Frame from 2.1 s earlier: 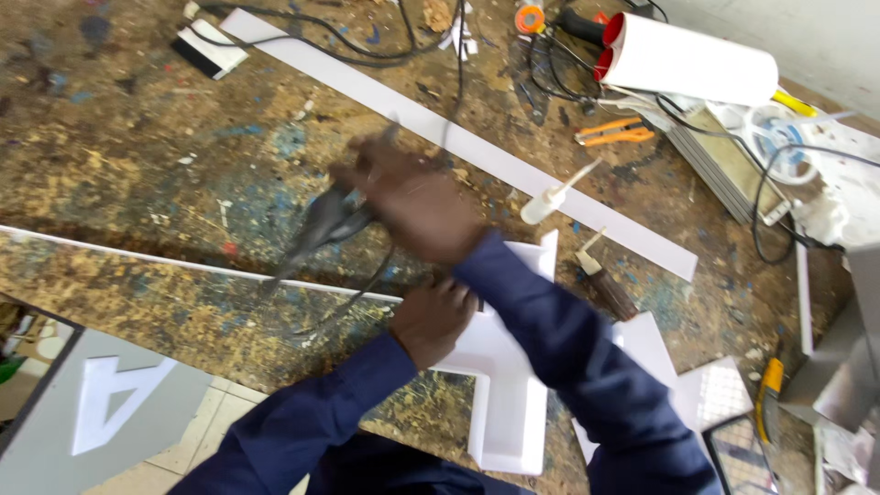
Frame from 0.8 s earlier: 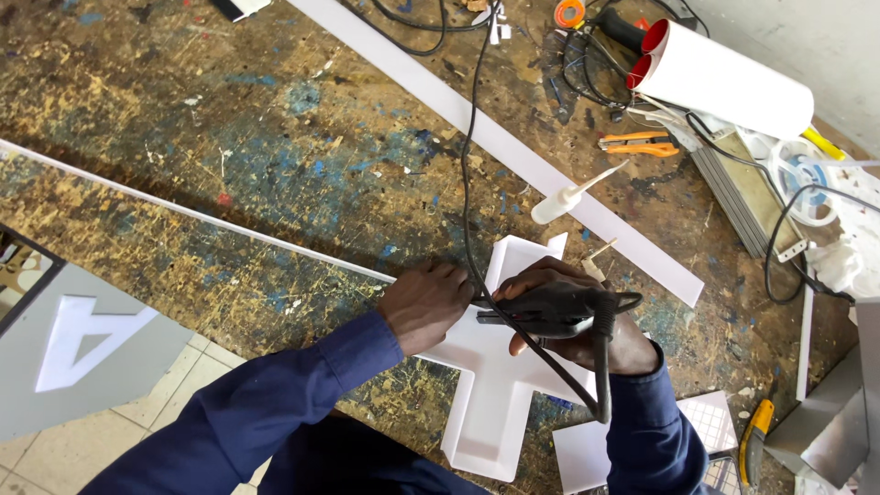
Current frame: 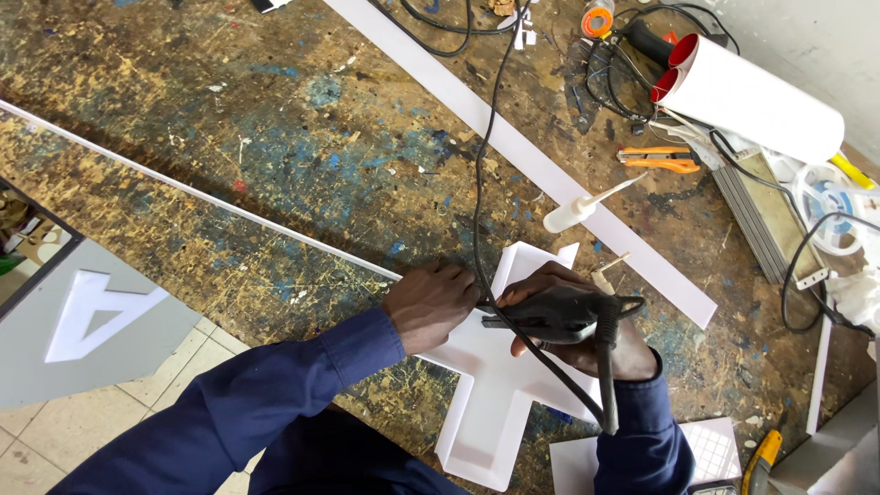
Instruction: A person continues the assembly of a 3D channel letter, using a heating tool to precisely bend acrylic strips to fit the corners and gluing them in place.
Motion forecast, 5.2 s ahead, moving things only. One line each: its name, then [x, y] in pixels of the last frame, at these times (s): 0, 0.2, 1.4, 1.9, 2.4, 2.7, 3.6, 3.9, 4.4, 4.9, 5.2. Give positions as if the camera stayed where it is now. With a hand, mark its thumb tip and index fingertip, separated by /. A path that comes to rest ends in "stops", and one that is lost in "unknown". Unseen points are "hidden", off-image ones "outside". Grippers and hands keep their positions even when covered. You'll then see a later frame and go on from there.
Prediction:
left hand: [445, 311]/[464, 296] [447, 309]/[465, 295] [495, 326]/[478, 313] [482, 328]/[479, 308] [397, 286]/[425, 281] [405, 286]/[422, 282] [471, 317]/[476, 302] [461, 310]/[467, 302] [464, 314]/[471, 305] [458, 311]/[472, 303] [457, 312]/[471, 302]
right hand: [502, 352]/[498, 305] [498, 355]/[493, 309] [508, 345]/[501, 307] [517, 338]/[508, 309] [519, 344]/[512, 313] [517, 348]/[511, 315] [509, 351]/[505, 314] [508, 357]/[505, 319] [503, 355]/[503, 312] [505, 344]/[509, 307] [500, 343]/[505, 308]

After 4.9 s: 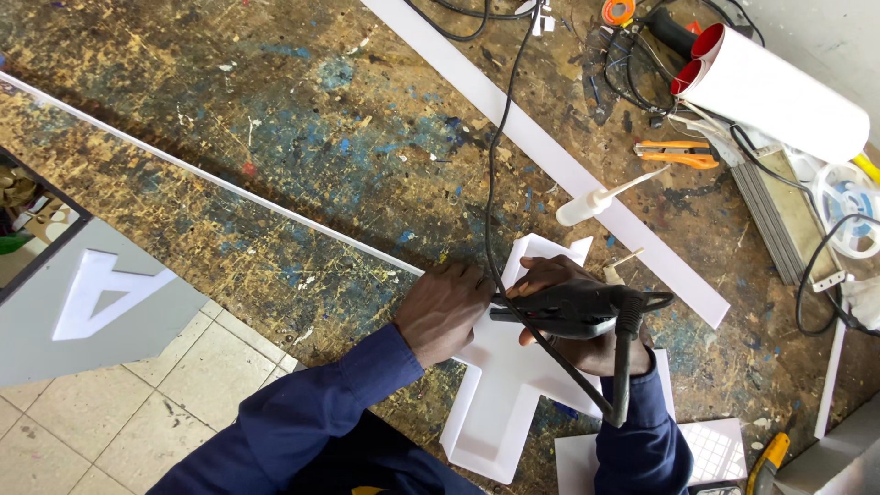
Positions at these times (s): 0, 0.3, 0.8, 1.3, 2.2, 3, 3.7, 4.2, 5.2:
black corded heating tongs: [569, 309] [568, 308] [570, 309] [577, 311] [582, 314] [579, 326] [582, 324] [575, 311] [592, 305]
long white acrylic side strip: [247, 195] [244, 197] [232, 191] [227, 190] [229, 184] [237, 192] [249, 195] stops
left hand: [467, 305]/[481, 297] [465, 305]/[480, 296] [480, 315]/[482, 298] [506, 331]/[488, 298] [497, 315]/[486, 298] [487, 308]/[497, 276] [485, 302]/[475, 302] [512, 311]/[491, 304] [477, 317]/[492, 288]
right hand: [514, 339]/[520, 302] [510, 339]/[517, 303] [514, 340]/[521, 300] [543, 325]/[524, 296] [533, 329]/[519, 307] [517, 339]/[527, 294] [514, 342]/[525, 299] [523, 341]/[527, 290] [552, 282]/[550, 292]

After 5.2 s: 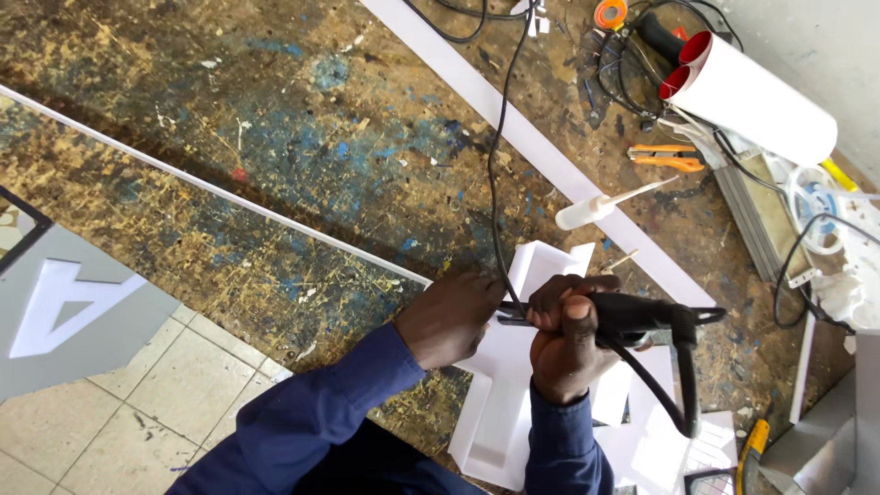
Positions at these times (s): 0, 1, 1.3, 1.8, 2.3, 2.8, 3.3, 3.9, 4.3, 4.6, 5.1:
left hand: [487, 325]/[502, 295] [476, 317]/[494, 306] [494, 321]/[496, 310] [499, 315]/[505, 301] [493, 314]/[495, 306] [474, 309]/[489, 303] [475, 311]/[485, 301] stops
right hand: [576, 295]/[570, 302] [569, 303]/[571, 306] [569, 303]/[570, 308] [557, 289]/[567, 312] [561, 287]/[569, 310] [563, 283]/[571, 307] [562, 285]/[570, 311] stops

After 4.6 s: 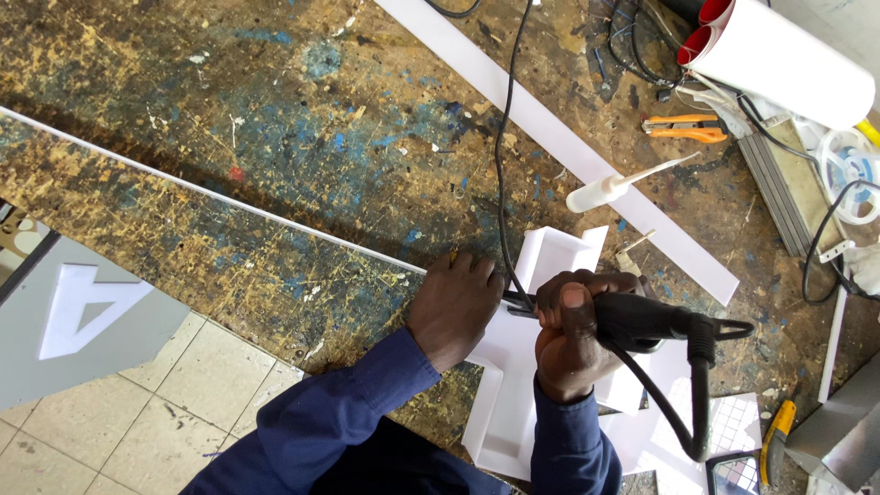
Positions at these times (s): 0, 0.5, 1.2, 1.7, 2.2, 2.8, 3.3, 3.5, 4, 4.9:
black corded heating tongs: [626, 319] [628, 314] [608, 311] [602, 290] [616, 311] [618, 299] [678, 271] [406, 178] [365, 156] [365, 156]
long white acrylic side strip: [247, 209] [247, 207] [249, 206] [248, 207] [245, 204] [241, 208] [250, 211] [251, 211] [291, 227] [298, 228]
left hand: [476, 302]/[488, 291] [479, 301]/[493, 286] [478, 302]/[491, 282] [480, 302]/[495, 278] [481, 308]/[494, 286] [522, 325]/[507, 284] [500, 301]/[497, 286] [490, 292]/[493, 291] [473, 305]/[487, 297] [463, 309]/[488, 295]
right hand: [574, 284]/[587, 300] [570, 283]/[583, 297] [524, 331]/[558, 301] [550, 279]/[564, 276] [565, 291]/[575, 298] [544, 293]/[575, 290] [587, 296]/[611, 241] [421, 232]/[420, 147] [512, 254]/[523, 227] [514, 264]/[518, 263]

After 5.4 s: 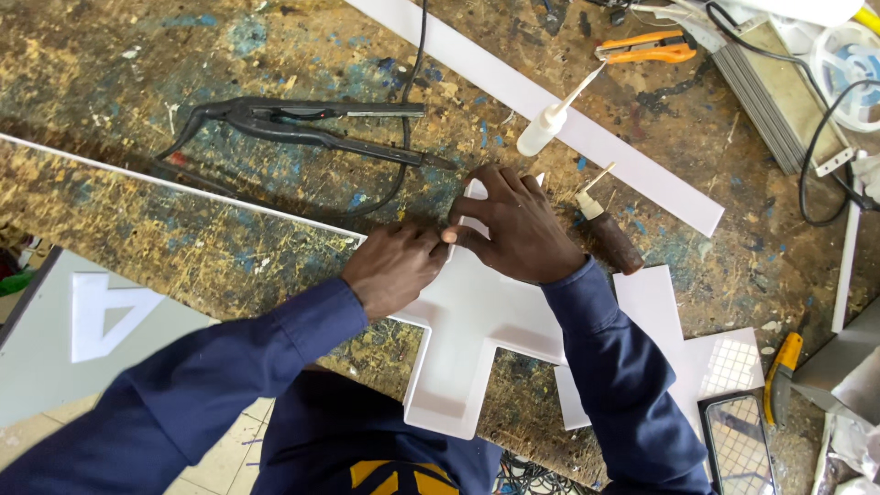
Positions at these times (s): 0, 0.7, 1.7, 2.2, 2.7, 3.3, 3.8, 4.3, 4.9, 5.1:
black corded heating tongs: [291, 124] [291, 124] [291, 124] [291, 124] [291, 124] [291, 124] [291, 124] [291, 124] [476, 63] [537, 162]
long white acrylic side strip: [224, 199] [221, 193] [247, 206] [279, 230] [279, 226] [278, 225] [277, 227] [180, 197] [187, 193] [191, 197]
left hand: [422, 259]/[438, 250] [426, 263]/[428, 254] [414, 261]/[433, 238] [426, 259]/[420, 272] [425, 252]/[420, 267] [427, 249]/[423, 260] [426, 256]/[426, 263] [404, 226]/[387, 233] [401, 251]/[415, 233] [403, 250]/[414, 230]
right hand: [447, 234]/[456, 223] [446, 235]/[459, 224] [442, 268]/[457, 164] [460, 233]/[455, 176] [440, 223]/[452, 191] [480, 217]/[451, 186] [464, 227]/[451, 190] [332, 188]/[338, 105] [413, 146]/[400, 33] [446, 233]/[439, 135]

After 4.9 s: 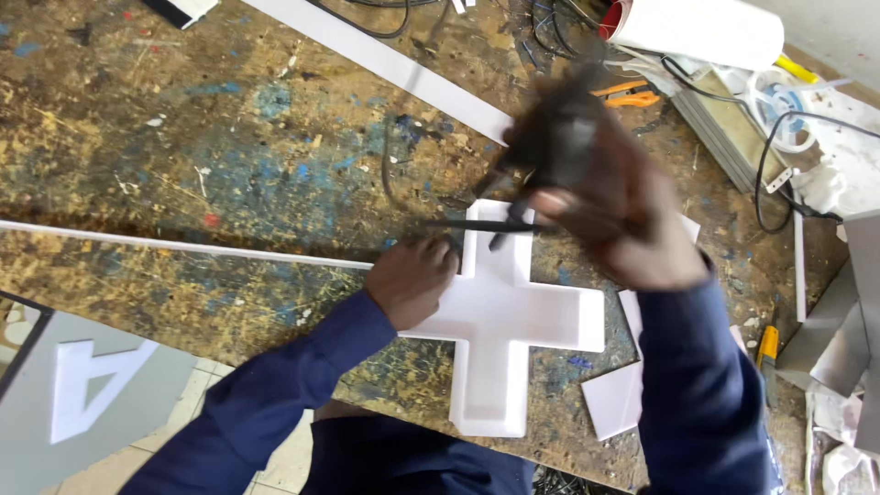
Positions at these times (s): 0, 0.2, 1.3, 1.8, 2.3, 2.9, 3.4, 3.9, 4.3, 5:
black corded heating tongs: [557, 138] [600, 207] [538, 249] [536, 252] [541, 249] [537, 251] [528, 252] stops
long white acrylic side strip: [227, 250] [235, 254] [225, 249] [225, 250] [214, 246] [215, 247] [223, 250] [207, 247] [206, 248] [197, 249]
left hand: [431, 285]/[443, 267] [434, 284]/[442, 264] [451, 279]/[444, 262] [452, 282]/[446, 265] [479, 287]/[455, 271] [476, 288]/[462, 276] [451, 292]/[446, 272] [442, 276]/[444, 271] [440, 277]/[439, 264] [440, 277]/[443, 270]
right hand: [506, 203]/[498, 119] [527, 269]/[521, 191] [493, 297]/[487, 266] [489, 291]/[483, 258] [492, 304]/[485, 272] [484, 302]/[479, 270] [488, 298]/[485, 268] [475, 297]/[472, 267] [479, 302]/[476, 272] [488, 295]/[486, 263]

